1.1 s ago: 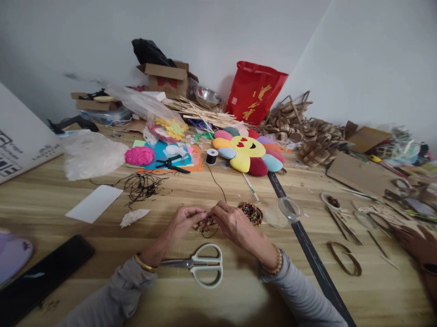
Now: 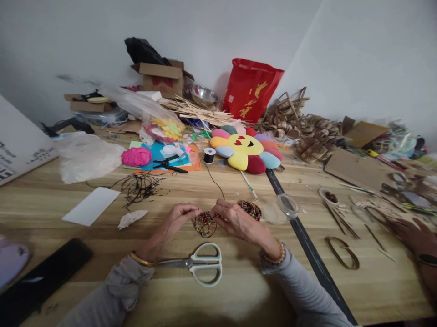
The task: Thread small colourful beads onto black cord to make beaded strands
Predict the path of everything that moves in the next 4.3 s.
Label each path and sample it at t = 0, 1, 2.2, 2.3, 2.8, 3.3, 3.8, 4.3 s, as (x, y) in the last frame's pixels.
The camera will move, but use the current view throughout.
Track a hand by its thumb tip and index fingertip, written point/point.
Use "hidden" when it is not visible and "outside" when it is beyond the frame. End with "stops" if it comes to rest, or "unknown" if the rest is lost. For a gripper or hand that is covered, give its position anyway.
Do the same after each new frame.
left hand: (203, 213)/(201, 218) (208, 220)/(207, 229) (205, 217)/(205, 220) (205, 218)/(206, 222) (210, 225)/(206, 227) (210, 223)/(207, 228) (207, 219)/(206, 223) (206, 219)/(203, 223)
right hand: (214, 217)/(214, 223) (208, 223)/(206, 219) (212, 213)/(211, 216) (211, 214)/(211, 217) (210, 218)/(205, 220) (210, 217)/(207, 218) (207, 216)/(206, 214) (207, 219)/(207, 221)

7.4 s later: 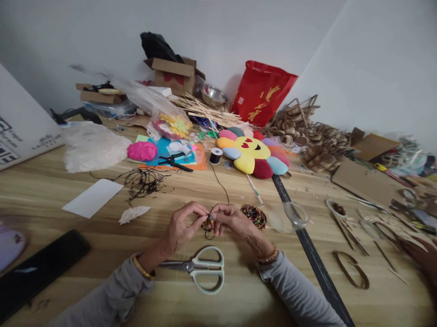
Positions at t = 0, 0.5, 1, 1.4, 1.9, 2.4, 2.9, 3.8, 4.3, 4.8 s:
left hand: (206, 215)/(206, 219) (205, 213)/(202, 215) (206, 216)/(203, 219) (211, 224)/(207, 225) (214, 224)/(209, 222) (214, 224)/(210, 226) (211, 224)/(210, 224) (209, 226)/(209, 228) (206, 223)/(209, 226) (205, 221)/(207, 224)
right hand: (211, 216)/(211, 220) (210, 217)/(213, 220) (214, 217)/(215, 221) (213, 223)/(207, 226) (215, 227)/(206, 227) (213, 226)/(204, 224) (212, 223)/(209, 226) (212, 222)/(210, 225) (212, 219)/(211, 223) (212, 218)/(210, 220)

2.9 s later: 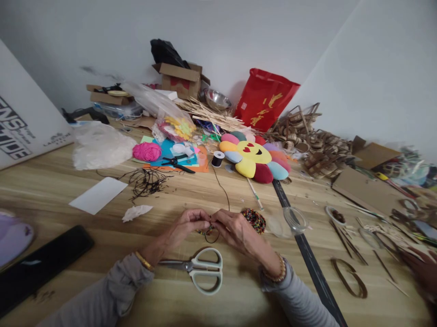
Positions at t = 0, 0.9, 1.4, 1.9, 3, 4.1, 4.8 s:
left hand: (211, 225)/(211, 225) (209, 227)/(210, 229) (207, 224)/(209, 227) (206, 222)/(208, 225) (211, 220)/(205, 220) stops
right hand: (213, 224)/(210, 227) (213, 223)/(211, 226) (213, 220)/(211, 224) (213, 220)/(211, 222) stops

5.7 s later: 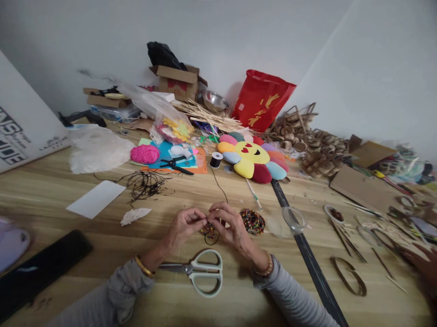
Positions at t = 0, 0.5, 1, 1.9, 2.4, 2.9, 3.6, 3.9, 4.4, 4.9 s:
colourful bead strand on black cord: (210, 231) (209, 232) (208, 232) (209, 230) (210, 229) (211, 230) (211, 228) (211, 229) (212, 225) (212, 222)

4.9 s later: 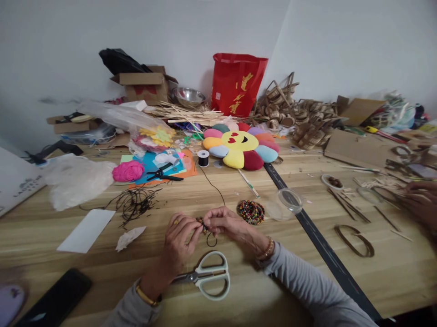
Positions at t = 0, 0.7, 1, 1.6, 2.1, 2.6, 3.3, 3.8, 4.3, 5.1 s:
left hand: (200, 225)/(202, 229) (199, 225)/(203, 229) (198, 227)/(202, 232) (196, 225)/(197, 231) (200, 225)/(200, 233) (201, 226)/(200, 236) (199, 231)/(198, 240) (197, 225)/(200, 241) (202, 234)/(199, 242) (199, 230)/(197, 241)
right hand: (205, 224)/(205, 225) (202, 225)/(205, 226) (202, 228)/(205, 230) (206, 228)/(205, 231) (205, 226)/(205, 232) (207, 227)/(206, 233) (208, 232)/(208, 238) (205, 230)/(207, 237) stops

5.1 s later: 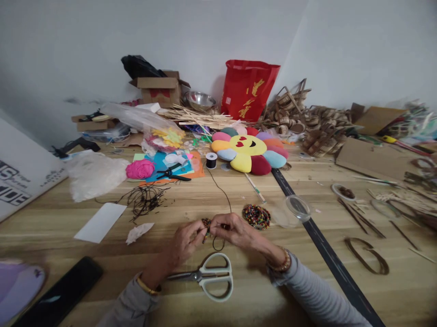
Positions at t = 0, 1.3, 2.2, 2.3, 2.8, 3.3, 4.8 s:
colourful bead strand on black cord: (207, 228) (206, 230) (207, 231) (204, 237) (204, 233) (203, 234) (202, 226)
left hand: (205, 230)/(203, 240) (205, 229)/(203, 233) (205, 235)/(204, 233) (206, 235)/(205, 233) (205, 238)/(204, 236) (205, 240)/(202, 239) (205, 225)/(200, 228)
right hand: (211, 231)/(213, 238) (216, 234)/(214, 235) (213, 228)/(202, 217) (211, 229)/(201, 223) (208, 233)/(211, 240) (204, 231)/(215, 242) (206, 232)/(203, 232)

